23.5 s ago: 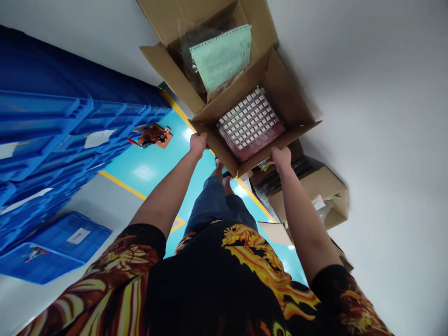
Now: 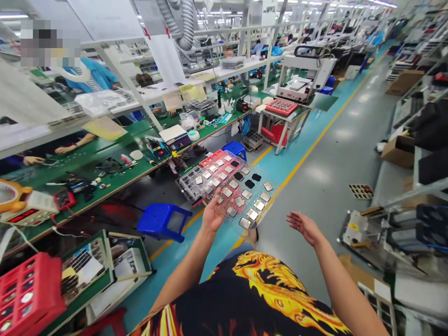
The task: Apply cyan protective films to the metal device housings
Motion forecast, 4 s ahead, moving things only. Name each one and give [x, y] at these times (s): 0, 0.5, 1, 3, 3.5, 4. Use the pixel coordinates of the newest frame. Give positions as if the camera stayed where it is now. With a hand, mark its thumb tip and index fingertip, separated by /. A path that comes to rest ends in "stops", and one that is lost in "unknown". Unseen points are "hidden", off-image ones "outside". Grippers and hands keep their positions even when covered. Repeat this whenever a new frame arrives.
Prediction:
clear plastic tray of metal housings: [231, 187] [267, 129] [285, 103] hidden [282, 104] [282, 104]
left hand: [219, 196]/[220, 188] [258, 133]/[258, 130] [279, 106]/[277, 105] [266, 110]/[267, 110] [244, 120]/[244, 122] [209, 123]/[209, 125]
right hand: [297, 213]/[290, 215] [290, 140]/[286, 140] [301, 107]/[298, 107] unknown

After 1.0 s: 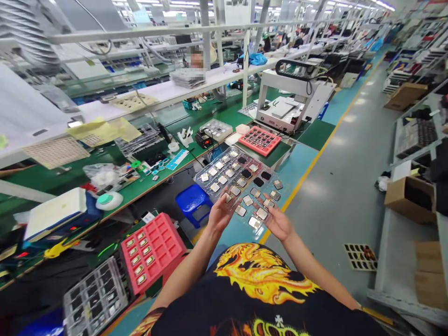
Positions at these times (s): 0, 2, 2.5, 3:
clear plastic tray of metal housings: [239, 187] hidden [260, 137] [260, 137]
left hand: [226, 196]/[227, 187] [229, 157]/[230, 159] [189, 180]/[190, 183] [136, 178]/[138, 180]

